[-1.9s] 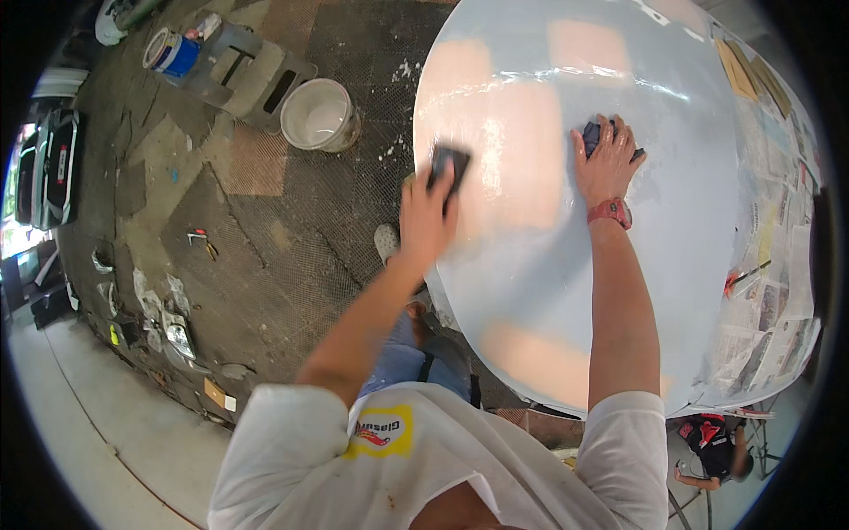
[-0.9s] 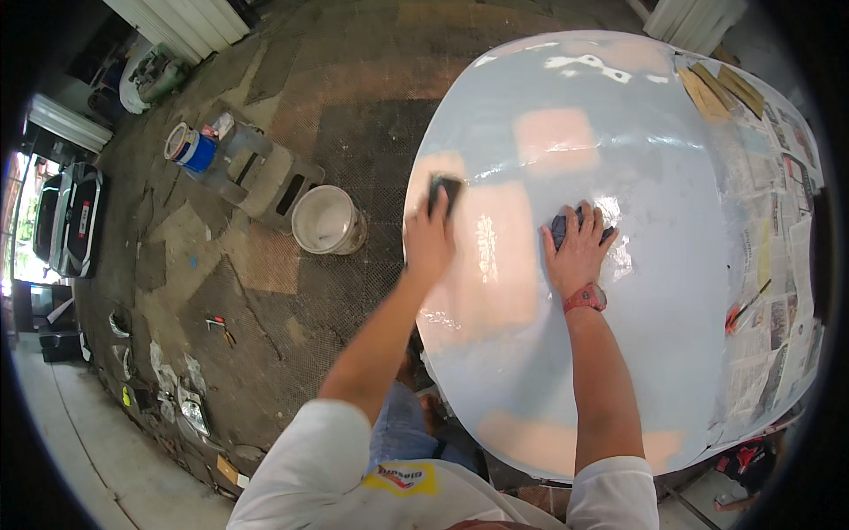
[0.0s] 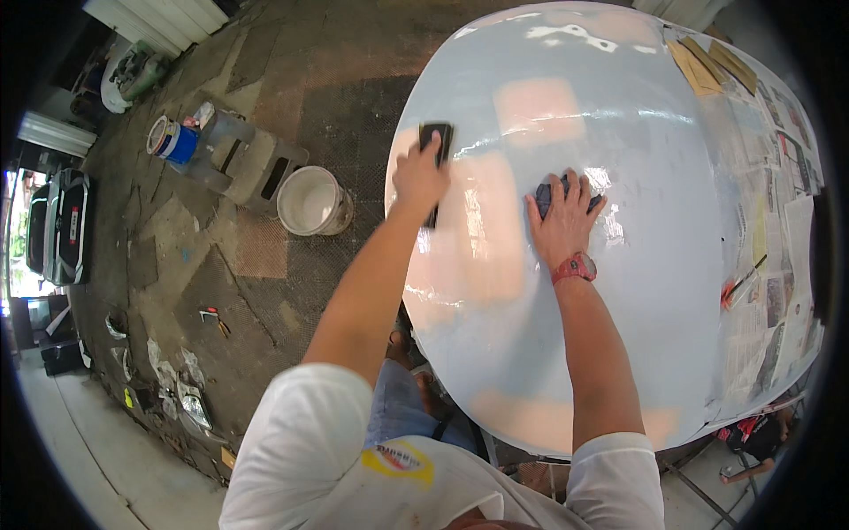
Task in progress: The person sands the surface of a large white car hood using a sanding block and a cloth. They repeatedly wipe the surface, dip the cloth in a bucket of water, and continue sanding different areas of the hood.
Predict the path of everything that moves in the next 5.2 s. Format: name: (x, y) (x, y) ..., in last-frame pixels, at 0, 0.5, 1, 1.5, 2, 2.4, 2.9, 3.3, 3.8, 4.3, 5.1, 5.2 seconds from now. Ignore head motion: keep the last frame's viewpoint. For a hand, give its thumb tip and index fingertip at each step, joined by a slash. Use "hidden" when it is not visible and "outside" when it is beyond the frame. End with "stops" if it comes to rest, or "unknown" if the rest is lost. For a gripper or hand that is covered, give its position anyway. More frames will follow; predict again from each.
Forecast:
black sanding block: (431, 172) (418, 180) (414, 198) (399, 206) (400, 216) (419, 292) (430, 293) (449, 256) (460, 258) (470, 258) (409, 215) (409, 198)
left hand: (445, 166)/(436, 137) (432, 171)/(418, 143) (428, 194)/(416, 162) (410, 199)/(397, 168) (411, 220)/(399, 188) (430, 306)/(423, 270) (438, 303)/(438, 270) (457, 272)/(458, 235) (473, 265)/(464, 226) (485, 260)/(475, 221) (421, 211)/(403, 183) (419, 194)/(400, 168)

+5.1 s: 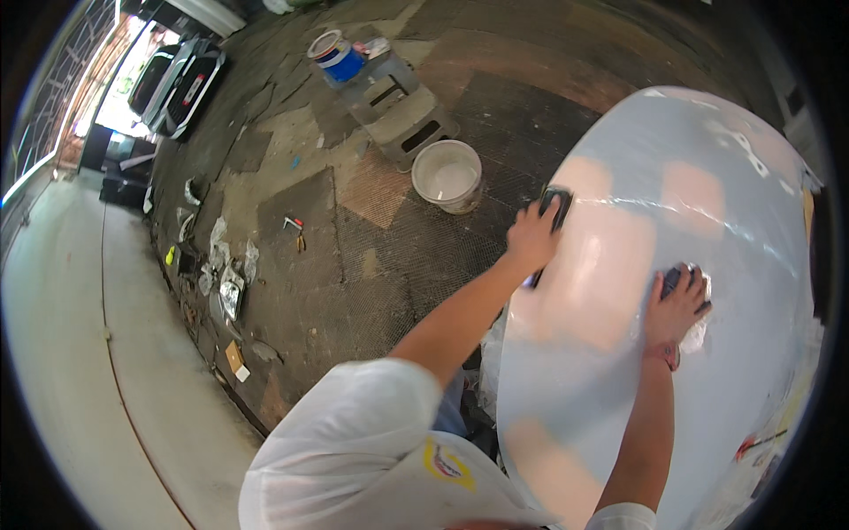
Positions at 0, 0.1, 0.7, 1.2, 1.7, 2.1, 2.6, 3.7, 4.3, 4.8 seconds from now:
black sanding block: (547, 232) (552, 217) (537, 251) (554, 238) (561, 239) (563, 217) (561, 222) (551, 245) (548, 243) (542, 215)
left hand: (559, 234)/(554, 200) (563, 218)/(556, 186) (547, 258)/(549, 223) (557, 248)/(564, 215) (567, 252)/(572, 217) (564, 239)/(570, 205) (563, 245)/(568, 210) (558, 256)/(560, 219) (557, 259)/(558, 222) (552, 222)/(554, 192)

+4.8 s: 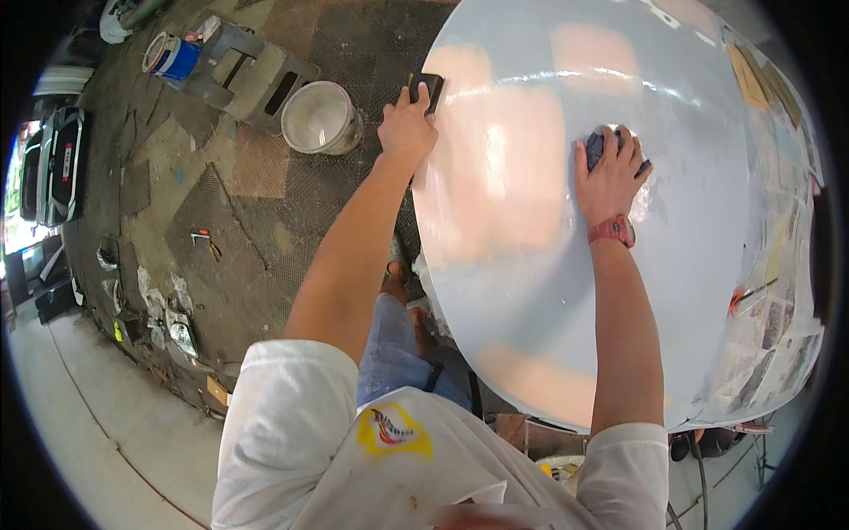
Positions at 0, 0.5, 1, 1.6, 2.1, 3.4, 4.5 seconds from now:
black sanding block: (419, 122) (451, 195) (452, 196) (454, 194) (456, 195) (467, 187) (385, 219)
dark blue cloth: (611, 152) (613, 155) (613, 155) (611, 153) (611, 152) (615, 147) (454, 243)
left hand: (434, 125)/(425, 93) (468, 192)/(458, 154) (470, 190)/(458, 152) (472, 189)/(460, 152) (472, 190)/(461, 151) (483, 186)/(465, 146) (151, 344)/(157, 333)

